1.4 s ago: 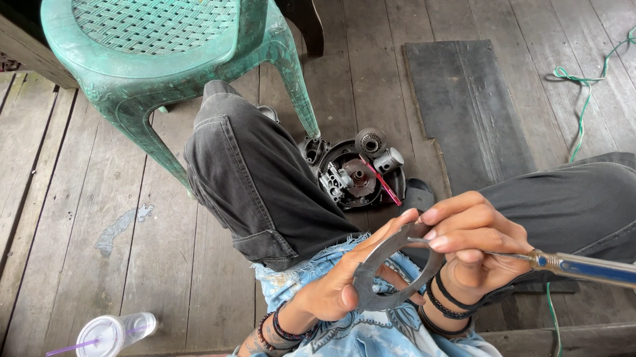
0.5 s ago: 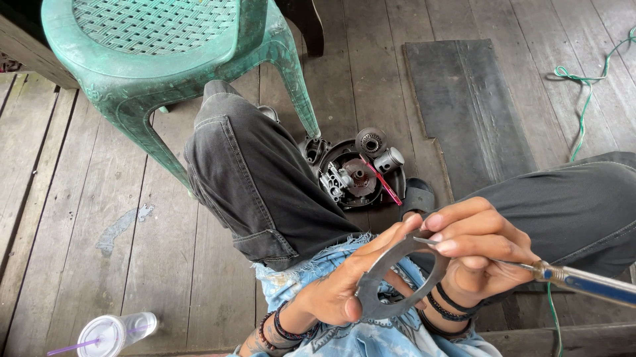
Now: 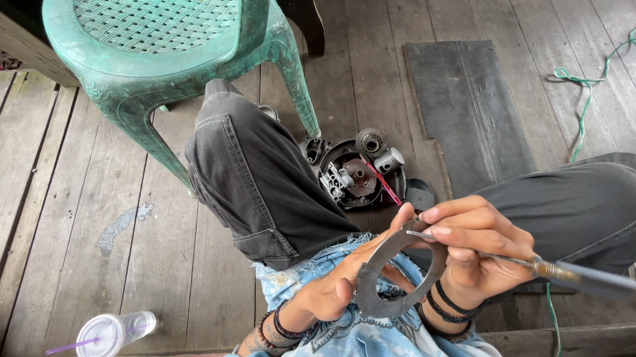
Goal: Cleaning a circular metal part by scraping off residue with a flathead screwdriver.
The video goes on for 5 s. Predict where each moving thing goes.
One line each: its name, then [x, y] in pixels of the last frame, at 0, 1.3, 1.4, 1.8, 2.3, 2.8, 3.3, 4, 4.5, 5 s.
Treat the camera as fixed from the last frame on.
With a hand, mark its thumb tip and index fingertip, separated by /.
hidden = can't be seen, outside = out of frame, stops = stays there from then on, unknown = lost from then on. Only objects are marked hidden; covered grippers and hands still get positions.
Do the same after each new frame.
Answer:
blue-handled flathead screwdriver: [539, 267] [553, 288] [555, 287] [554, 285] [555, 278] [556, 274] [557, 271] [554, 265] [552, 268] [550, 263]
left hand: [343, 284]/[409, 215] [362, 305]/[420, 234] [360, 301]/[420, 239] [355, 300]/[415, 238] [353, 296]/[415, 236] [350, 294]/[416, 230] [344, 290]/[415, 229] [345, 291]/[414, 225] [343, 287]/[411, 225] [346, 284]/[410, 218]
right hand: [451, 246]/[442, 237] [472, 263]/[451, 248] [469, 264]/[451, 249] [466, 263]/[445, 250] [469, 256]/[446, 246] [471, 252]/[445, 245] [467, 256]/[442, 251] [465, 248]/[443, 248] [462, 257]/[436, 251] [461, 249]/[437, 244]

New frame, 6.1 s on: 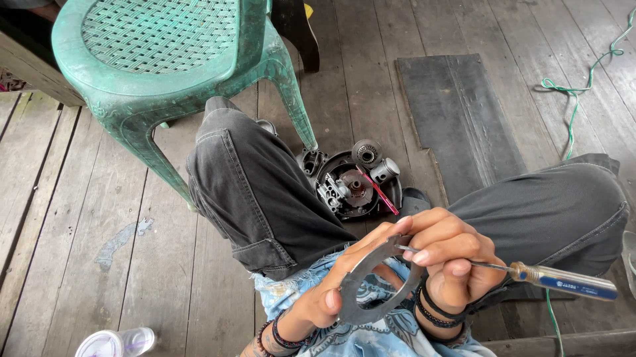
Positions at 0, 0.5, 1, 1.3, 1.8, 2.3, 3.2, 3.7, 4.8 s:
blue-handled flathead screwdriver: [511, 270] [510, 267] [509, 265] [510, 262] [505, 261] [507, 256] stops
left hand: [334, 295]/[407, 224] [335, 293]/[406, 221] [337, 287]/[405, 221] [339, 289]/[405, 222] [336, 285]/[402, 217] [331, 280]/[400, 216] stops
right hand: [459, 265]/[423, 259] [448, 261]/[414, 262] [439, 257]/[411, 257] [445, 253]/[416, 253] [441, 251]/[412, 251] [441, 249]/[411, 253] [440, 246]/[410, 252] [441, 247]/[411, 248] [438, 246]/[411, 256]

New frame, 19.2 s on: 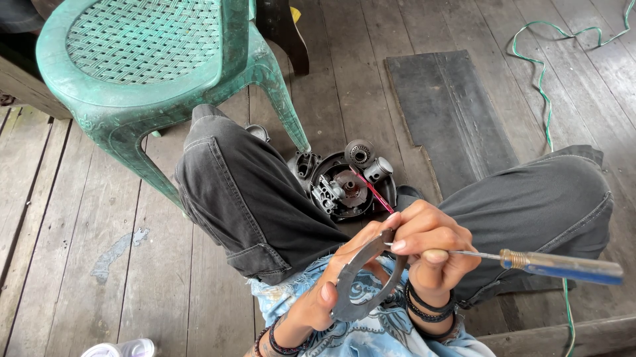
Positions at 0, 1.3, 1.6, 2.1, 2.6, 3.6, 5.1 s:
blue-handled flathead screwdriver: [501, 258] [481, 259] [483, 255] [492, 252] [489, 260] [495, 246] [496, 263]
right hand: [432, 255]/[400, 250] [428, 244]/[399, 237] [428, 235]/[401, 238] [425, 245]/[397, 250] [427, 253]/[398, 246] [431, 250]/[402, 255] [429, 257]/[398, 252]

